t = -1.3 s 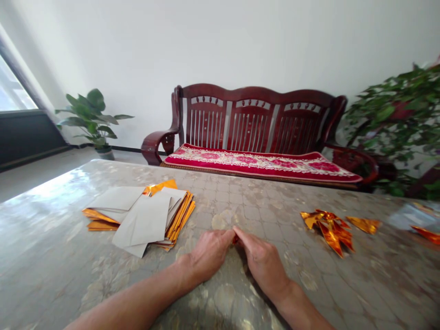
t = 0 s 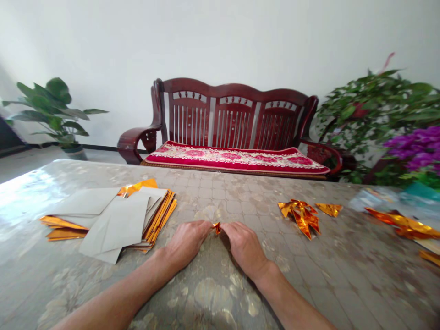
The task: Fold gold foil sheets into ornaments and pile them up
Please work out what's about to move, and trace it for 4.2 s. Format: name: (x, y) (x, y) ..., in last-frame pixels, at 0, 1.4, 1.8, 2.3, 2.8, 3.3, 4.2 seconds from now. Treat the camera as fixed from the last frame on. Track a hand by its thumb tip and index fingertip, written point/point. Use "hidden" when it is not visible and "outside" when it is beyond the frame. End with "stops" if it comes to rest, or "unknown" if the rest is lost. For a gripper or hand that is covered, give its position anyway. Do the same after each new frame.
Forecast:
left hand: (206, 232)/(206, 240) (212, 229)/(211, 236) (208, 222)/(210, 227) (208, 226)/(216, 228) (207, 226)/(215, 229) (206, 225)/(211, 230) (207, 223)/(209, 222)
right hand: (226, 232)/(219, 231) (225, 229)/(218, 224) (227, 229)/(217, 225) (228, 230)/(215, 226) (227, 229)/(220, 230) (230, 228)/(226, 234) (233, 226)/(227, 213)

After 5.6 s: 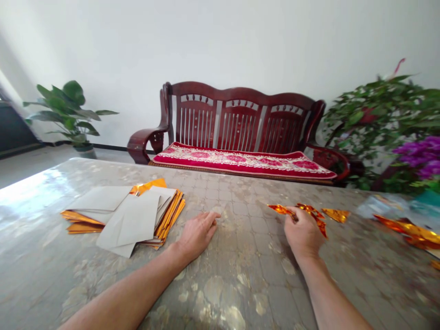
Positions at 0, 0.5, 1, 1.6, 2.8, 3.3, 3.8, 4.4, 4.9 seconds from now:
folded gold foil ornament: (283, 210) (292, 209) (291, 213) stops
gold foil sheet with white back: (135, 220) (135, 220) (135, 220) (135, 220) (141, 214) (173, 230) (203, 246) (216, 254) (226, 215)
left hand: (213, 225)/(219, 219) (215, 225)/(219, 224) (205, 218)/(211, 216) (149, 206)/(151, 192) (162, 193)/(158, 198) unknown
right hand: (291, 215)/(286, 208) (289, 219)/(281, 215) (265, 222)/(255, 219) (262, 223)/(254, 222) (262, 222)/(254, 221) (263, 222)/(254, 222) (263, 222)/(254, 222) (261, 222)/(252, 221) (250, 225)/(245, 212)

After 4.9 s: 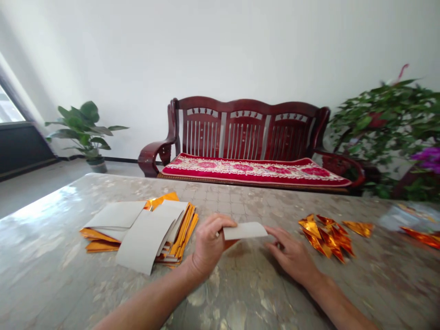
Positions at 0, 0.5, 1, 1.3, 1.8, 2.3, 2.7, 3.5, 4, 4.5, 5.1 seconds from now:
left hand: (229, 225)/(235, 228) (224, 241)/(240, 240) (231, 240)/(232, 244) (234, 243)/(236, 245) (230, 240)/(233, 242) (228, 233)/(226, 240) (228, 234)/(225, 240) (226, 235)/(225, 238) (225, 235)/(224, 238) (227, 237)/(227, 222) (235, 251)/(241, 243)
right hand: (269, 241)/(262, 227) (264, 248)/(249, 241) (256, 248)/(249, 233) (254, 247)/(250, 250) (253, 238)/(253, 245) (253, 235)/(254, 242) (255, 236)/(256, 243) (253, 236)/(255, 242) (253, 236)/(255, 242) (254, 236)/(254, 239) (256, 238)/(251, 235)

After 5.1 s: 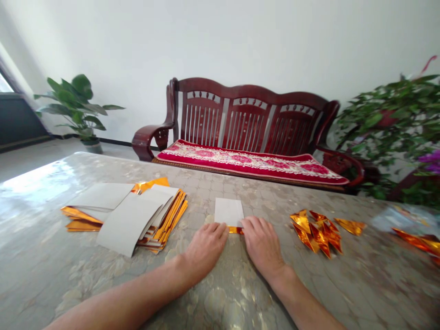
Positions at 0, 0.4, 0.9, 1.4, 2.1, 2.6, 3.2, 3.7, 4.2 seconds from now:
gold foil sheet with white back: (229, 215) (229, 214) (227, 215) (224, 222) (225, 222) (227, 223) (219, 217) (219, 222) (236, 216)
left hand: (222, 240)/(229, 233) (220, 241)/(228, 230) (217, 242)/(221, 241) (229, 254)/(237, 252) (232, 253)/(237, 255) (235, 252)/(239, 255) (230, 236)/(235, 214) (229, 230)/(236, 229) (224, 225)/(228, 221)
right hand: (244, 229)/(240, 225) (229, 255)/(231, 228) (238, 246)/(244, 224) (241, 230)/(245, 216) (245, 226)/(246, 217) (250, 222)/(250, 224) (246, 228)/(243, 222) (234, 241)/(236, 225) (248, 225)/(244, 226)

